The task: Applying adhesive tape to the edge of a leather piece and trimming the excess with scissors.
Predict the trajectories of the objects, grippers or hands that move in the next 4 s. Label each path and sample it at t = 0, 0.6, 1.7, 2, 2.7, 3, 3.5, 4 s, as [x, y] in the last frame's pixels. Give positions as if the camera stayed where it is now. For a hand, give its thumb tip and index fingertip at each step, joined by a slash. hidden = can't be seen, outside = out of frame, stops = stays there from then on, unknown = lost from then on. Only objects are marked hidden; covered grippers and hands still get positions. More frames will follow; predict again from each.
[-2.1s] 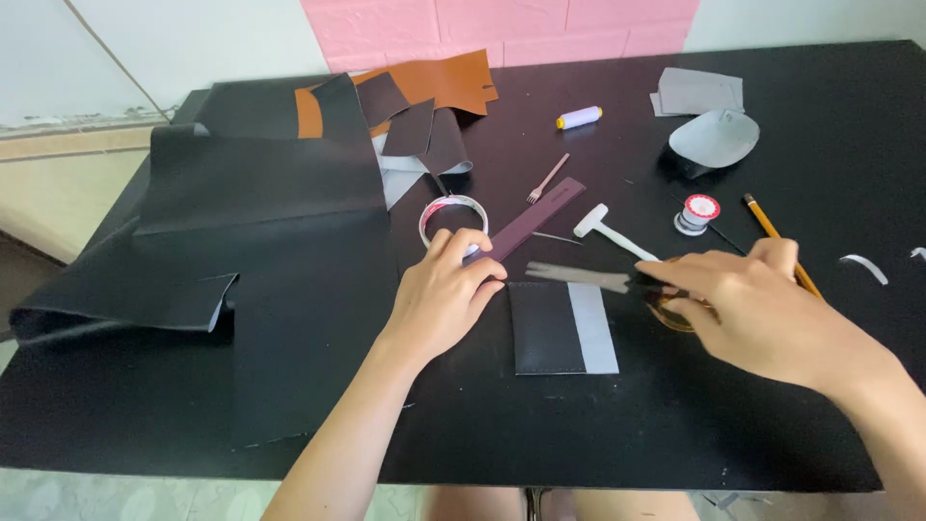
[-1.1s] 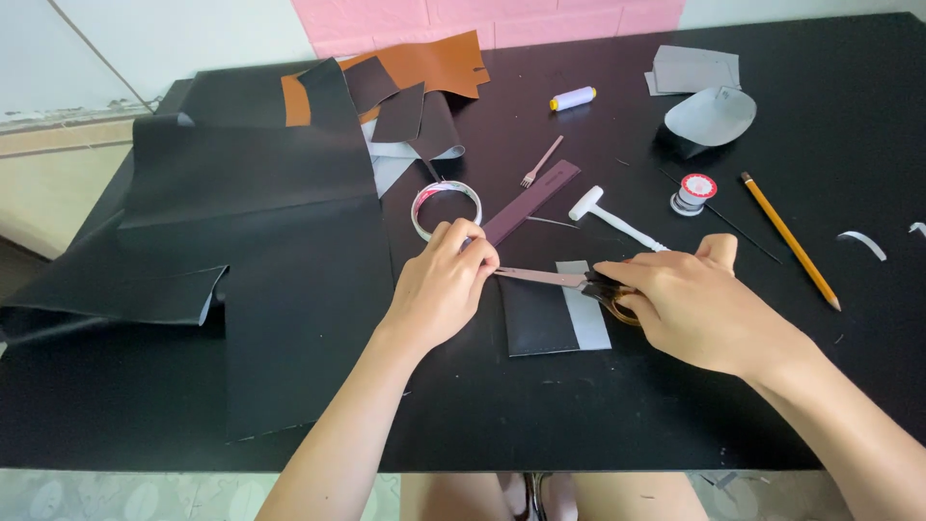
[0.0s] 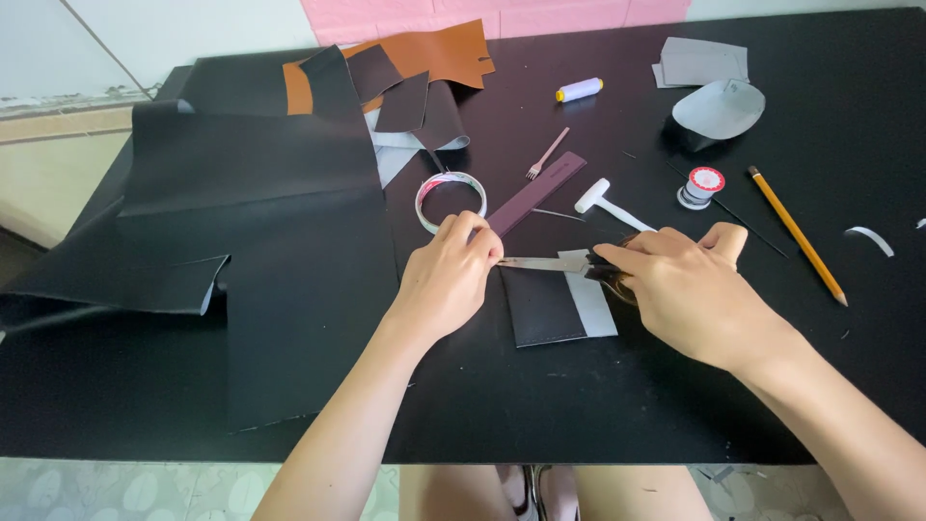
scissors with amber handles: [593, 268] [591, 268] [660, 301] [662, 314] [682, 311] [657, 291] [657, 285] [650, 279]
black leather pouch with grey flap: [558, 301] [558, 299] [555, 299] [555, 299] [559, 303] [576, 298] [579, 294] [581, 293]
left hand: [486, 263]/[491, 258] [482, 263]/[489, 256] [465, 240]/[455, 248] [457, 232]/[445, 200] [568, 235]/[574, 239] stops
right hand: [656, 275]/[603, 256] [663, 274]/[601, 255] [688, 325]/[664, 293] [690, 340]/[665, 312] [705, 342]/[688, 305] [687, 315]/[670, 278] [694, 307]/[671, 272] [679, 296]/[662, 267]

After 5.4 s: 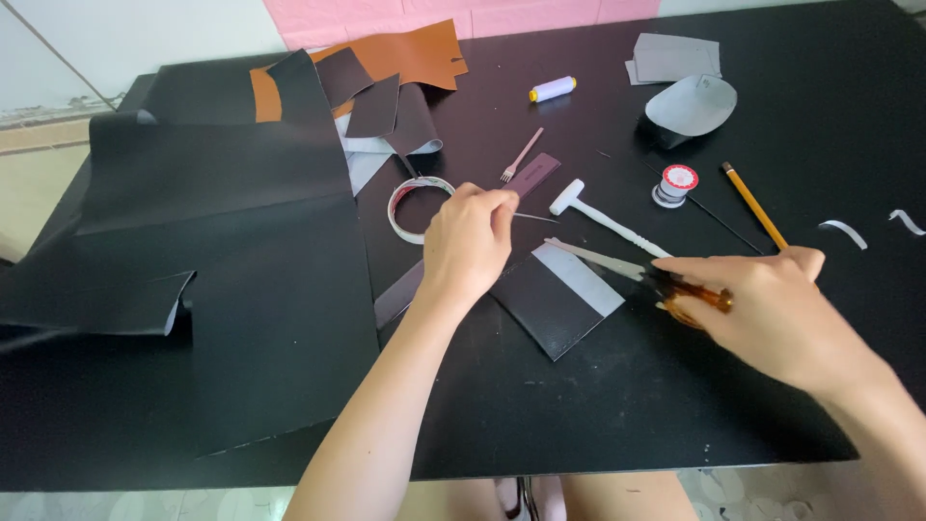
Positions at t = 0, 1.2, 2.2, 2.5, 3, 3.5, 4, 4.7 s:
scissors with amber handles: [651, 278] [673, 252] [621, 230] [624, 230] [630, 219] [637, 223] [633, 203] [617, 187]
black leather pouch with grey flap: [556, 300] [521, 229] [542, 255] [544, 259] [540, 261] [549, 233] [541, 205] [587, 219]
left hand: [503, 204]/[518, 217] [511, 179]/[496, 155] [546, 203]/[538, 188] [551, 206]/[541, 206] [547, 208]/[538, 192] [498, 173]/[510, 167] [480, 175]/[463, 148] [585, 235]/[556, 182]
right hand: [679, 301]/[656, 272] [696, 274]/[683, 242] [666, 244]/[635, 219] [677, 236]/[637, 216] [670, 235]/[643, 204] [642, 250]/[642, 236] [635, 230]/[645, 233] [610, 169]/[601, 185]

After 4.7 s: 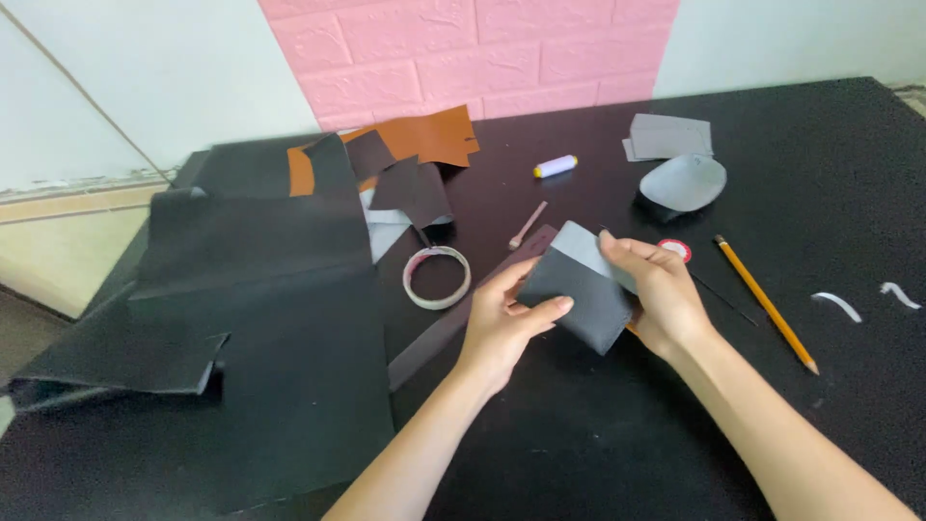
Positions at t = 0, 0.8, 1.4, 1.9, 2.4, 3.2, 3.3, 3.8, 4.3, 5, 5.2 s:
scissors with amber handles: [603, 266] [581, 251] stops
black leather pouch with grey flap: [582, 287] [532, 293] [544, 295] [568, 299] [567, 295] [556, 299] [557, 300] [552, 301] [551, 300] [551, 293] [555, 288]
left hand: [576, 305]/[551, 255] [464, 236]/[488, 252] [535, 278]/[530, 255] [530, 297]/[564, 283] [547, 289]/[539, 251] [546, 286]/[538, 261] [549, 288]/[541, 262] [542, 284]/[537, 263] [555, 282]/[538, 263] [526, 258]/[544, 265] [510, 256]/[534, 238]
right hand: [600, 242]/[593, 256] [554, 291]/[544, 283] [581, 265]/[556, 271] [613, 249]/[581, 260] [590, 253]/[576, 257] [590, 253]/[575, 274] [589, 255]/[575, 277] [568, 273]/[547, 275] [570, 266]/[549, 276] [579, 266]/[559, 264] [588, 262]/[566, 256]

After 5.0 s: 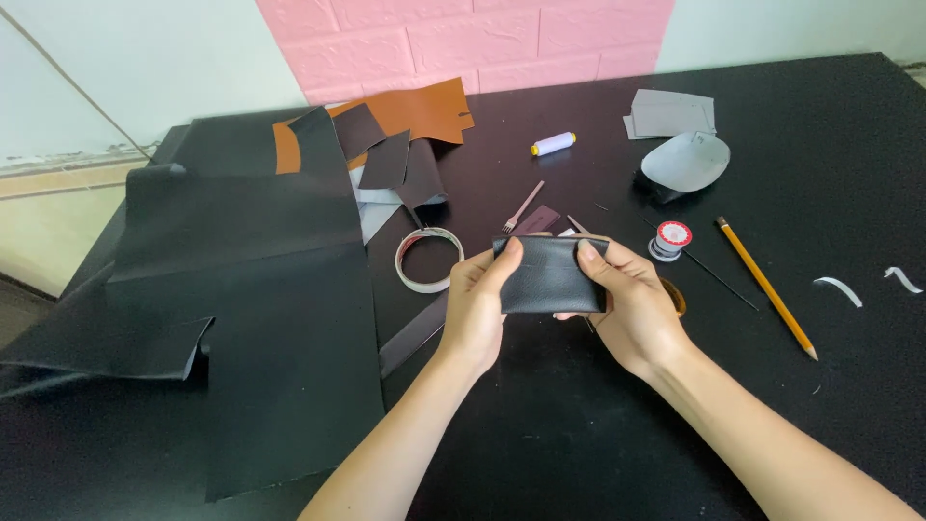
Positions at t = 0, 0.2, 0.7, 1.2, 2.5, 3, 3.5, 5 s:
black leather pouch with grey flap: [550, 275] [555, 269] [543, 291] [548, 301] [544, 304] [554, 287] [532, 278] [503, 309]
left hand: [524, 238]/[543, 246] [508, 236]/[533, 217] [552, 261]/[541, 244] [556, 266]/[550, 253] [540, 283]/[537, 268] [567, 309]/[549, 232] [489, 231]/[485, 221] [514, 255]/[497, 239]
right hand: [580, 247]/[558, 245] [589, 242]/[567, 236] [560, 258]/[537, 260] [565, 253]/[549, 269] [573, 254]/[551, 265] [583, 236]/[566, 244] [566, 256]/[547, 256] [569, 258]/[566, 262]

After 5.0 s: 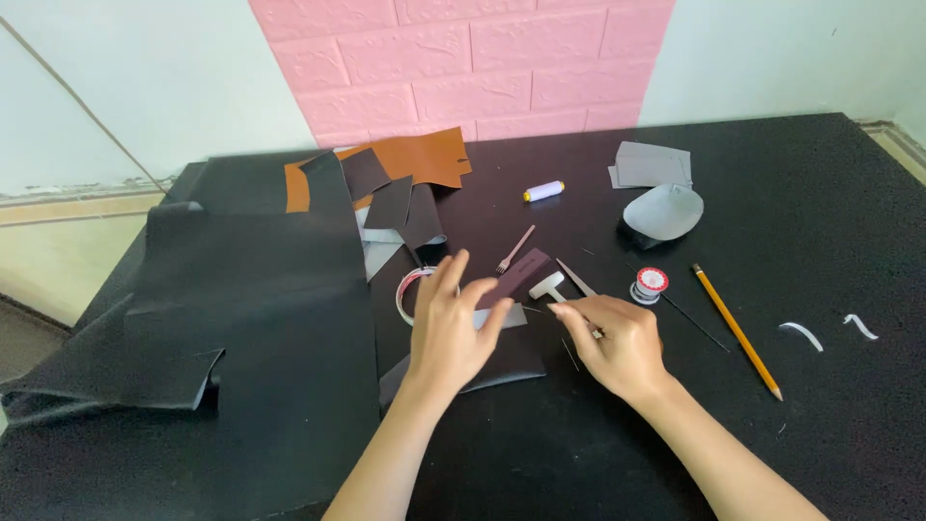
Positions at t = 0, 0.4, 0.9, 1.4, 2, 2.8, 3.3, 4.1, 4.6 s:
large black leather sheet: [247, 323] [247, 323] [220, 321] [232, 321] [232, 321] [156, 339] [161, 322] [137, 249] [145, 261]
brown leather piece: [420, 158] [420, 158] [398, 116] [411, 161] stops
curled black leather scrap with grey backing: [407, 214] [407, 214] [361, 166] [392, 198] [422, 228] [422, 228] [422, 228] [385, 189] [403, 200]
left hand: [507, 301]/[492, 285] [467, 252]/[457, 244] [345, 198]/[333, 182] [403, 259]/[397, 216] [410, 251]/[427, 249] [129, 240]/[193, 213] [261, 370]/[263, 295] outside/[52, 173] [35, 174]/[76, 138]
right hand: [557, 305]/[554, 308] [554, 304]/[551, 308] [556, 312]/[554, 310] [551, 315]/[551, 316] [549, 320]/[548, 322] [549, 322]/[546, 318] [547, 325]/[544, 322] [550, 326]/[548, 321] [287, 361]/[285, 327]

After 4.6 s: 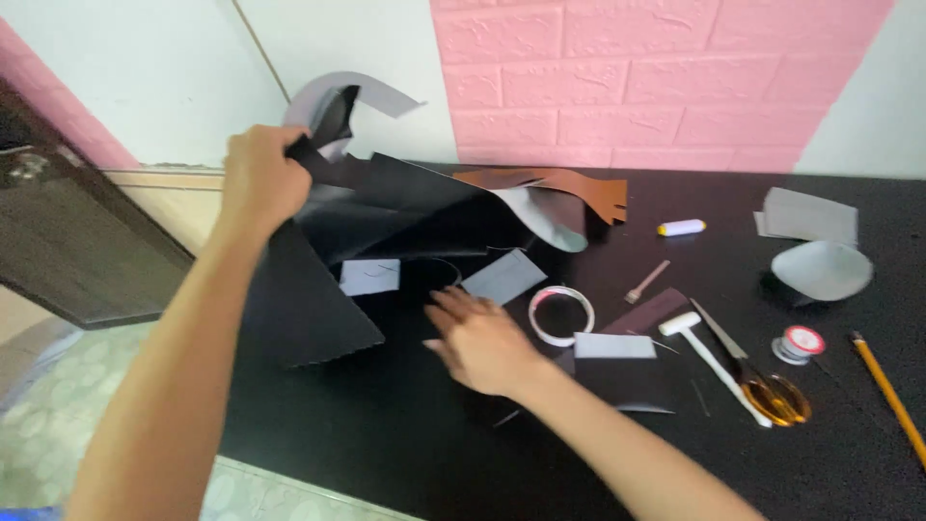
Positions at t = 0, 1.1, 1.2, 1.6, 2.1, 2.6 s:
large black leather sheet: [333, 239] [338, 282] [338, 281] [320, 288] [324, 296] [316, 310]
curled black leather scrap with grey backing: [543, 217] [553, 245] stops
white paper sheet with black thread: [370, 276] [389, 364] [384, 379] [420, 434] [444, 493] [453, 518]
left hand: [281, 161]/[307, 135] [317, 210]/[344, 179] [324, 219]/[348, 190] [407, 292]/[426, 274] [398, 376]/[408, 342] [421, 391]/[427, 359]
right hand: [434, 344]/[431, 314] [365, 452]/[388, 366] [366, 485]/[386, 388] [437, 515]/[425, 446] outside/[464, 519] outside

